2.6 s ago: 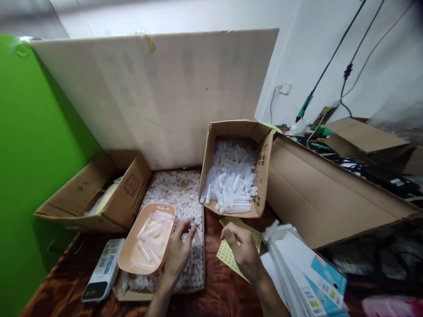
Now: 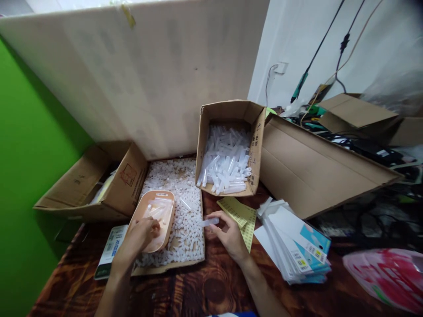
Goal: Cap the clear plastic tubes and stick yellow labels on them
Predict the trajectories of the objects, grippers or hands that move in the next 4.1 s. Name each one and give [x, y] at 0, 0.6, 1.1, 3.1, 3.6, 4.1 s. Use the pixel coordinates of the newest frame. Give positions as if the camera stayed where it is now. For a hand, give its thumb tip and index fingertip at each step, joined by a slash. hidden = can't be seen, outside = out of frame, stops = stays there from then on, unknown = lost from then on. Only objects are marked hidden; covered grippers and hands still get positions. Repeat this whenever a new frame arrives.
clear plastic tube: [210, 222] [213, 237] [215, 238] [249, 236] [229, 240] [219, 228]
clear plastic tube: [157, 217] [163, 229] [207, 234] [252, 235] [249, 231] [232, 237]
white and blue packaging bag: [299, 236] [299, 236] [299, 236] [217, 273] [207, 276] [203, 272]
left hand: [163, 223]/[158, 226] [162, 229]/[168, 226] [193, 184]/[191, 183] [226, 256]/[219, 262] [211, 262]/[208, 264] [204, 251]/[208, 253]
right hand: [209, 224]/[207, 218] [209, 226]/[204, 219] [218, 225]/[210, 221] [243, 234]/[230, 228] [238, 230]/[243, 226] [227, 231]/[219, 242]

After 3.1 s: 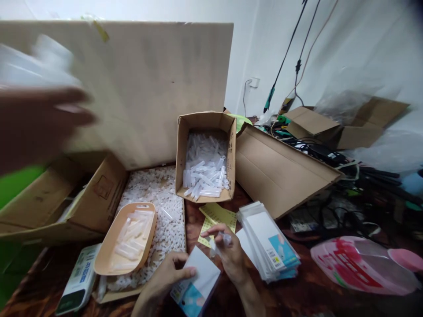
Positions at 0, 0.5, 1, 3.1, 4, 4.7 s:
clear plastic tube: [223, 239] [207, 246] [198, 235] hidden hidden hidden
clear plastic tube: [226, 238] [226, 235] [210, 242] hidden hidden hidden
white and blue packaging bag: [196, 282] [185, 287] [180, 282] [205, 263] [181, 293] [172, 291]
left hand: [204, 263]/[198, 270] [189, 271]/[188, 273] [182, 260]/[188, 262] unknown
right hand: [217, 237]/[207, 234] [214, 234]/[221, 230] [204, 237]/[199, 249] [202, 236]/[199, 240] [184, 251]/[179, 258] [170, 249]/[161, 248]

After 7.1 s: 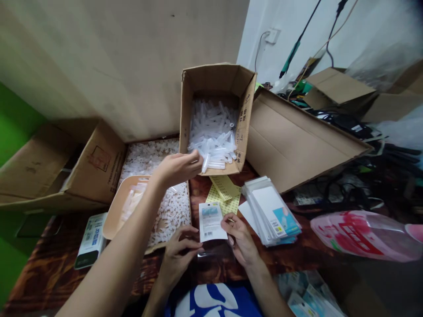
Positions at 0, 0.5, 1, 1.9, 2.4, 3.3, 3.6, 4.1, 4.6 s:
white and blue packaging bag: [213, 224] [210, 223] [215, 228] [218, 238] [215, 233] stops
right hand: [220, 223]/[224, 223] [224, 235]/[223, 231] [227, 248]/[230, 251] [234, 258]/[237, 262] [230, 249]/[232, 259] [228, 246]/[230, 258] [228, 244]/[231, 259] [231, 238]/[234, 255] [236, 242]/[237, 253]

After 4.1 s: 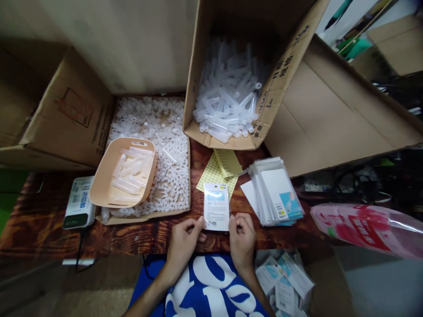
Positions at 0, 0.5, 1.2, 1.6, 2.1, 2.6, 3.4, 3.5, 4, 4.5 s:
white and blue packaging bag: [216, 207] [215, 210] [201, 212] [197, 208] [239, 253] hidden hidden hidden hidden hidden
clear plastic tube: [169, 156] [169, 156] [169, 156] [169, 156] [169, 156] [169, 156] [175, 158] [184, 161] [193, 187] [196, 194]
small white tube cap: hidden hidden hidden hidden hidden hidden hidden hidden [181, 189] [186, 197]
left hand: [206, 219]/[205, 228] [223, 230]/[216, 220] [206, 232]/[209, 222] [200, 227]/[203, 219] [238, 277]/[228, 273] [184, 194]/[190, 188] [167, 190]/[177, 187] [168, 191]/[177, 188] [178, 191]/[182, 187] [185, 196]/[186, 197]
right hand: [232, 216]/[232, 231] [238, 221]/[237, 231] [215, 220]/[212, 208] [215, 214]/[216, 203] [270, 265]/[251, 235] [321, 264]/[304, 247] [167, 156]/[166, 156] [178, 161]/[175, 160] [196, 190]/[189, 187] [202, 198]/[195, 196]

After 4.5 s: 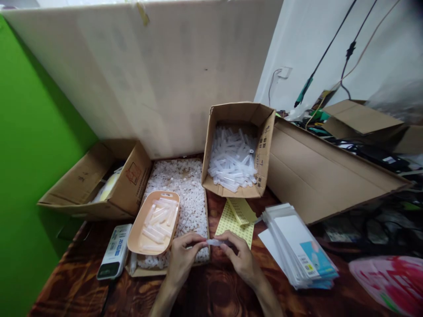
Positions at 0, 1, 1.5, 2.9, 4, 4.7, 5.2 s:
clear plastic tube: [215, 242] [238, 236] [224, 236] [245, 257] [256, 236] [222, 250] [211, 249]
white and blue packaging bag: [304, 247] [304, 247] [304, 247] [304, 247] [231, 279] [199, 287] [202, 281]
left hand: [206, 241]/[207, 243] [196, 189]/[193, 183] [214, 239]/[218, 234] [234, 248]/[230, 270] [235, 254]/[226, 242] [199, 253]/[200, 249] [197, 252]/[200, 249]
right hand: [221, 243]/[214, 242] [239, 237]/[235, 235] [233, 240]/[229, 238] [247, 257]/[244, 255] [283, 246]/[290, 235] [215, 255]/[207, 261] [218, 289]/[203, 257]

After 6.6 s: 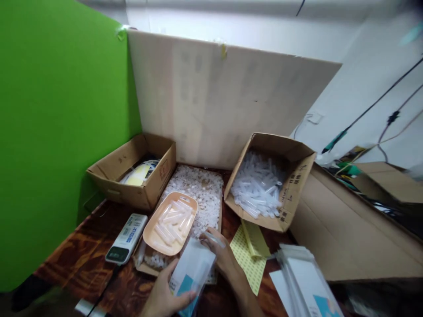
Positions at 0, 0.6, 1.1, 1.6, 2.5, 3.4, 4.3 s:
white and blue packaging bag: [192, 275] [204, 259] [196, 257] [169, 256] [219, 275] [241, 256] [243, 312]
clear plastic tube: hidden hidden hidden hidden [238, 232] [256, 234] hidden
left hand: [197, 286]/[190, 256] [207, 265]/[203, 248] [196, 254]/[196, 245] [163, 250]/[168, 241] [212, 258]/[208, 262] [221, 268]/[229, 253] [224, 240]/[227, 248]

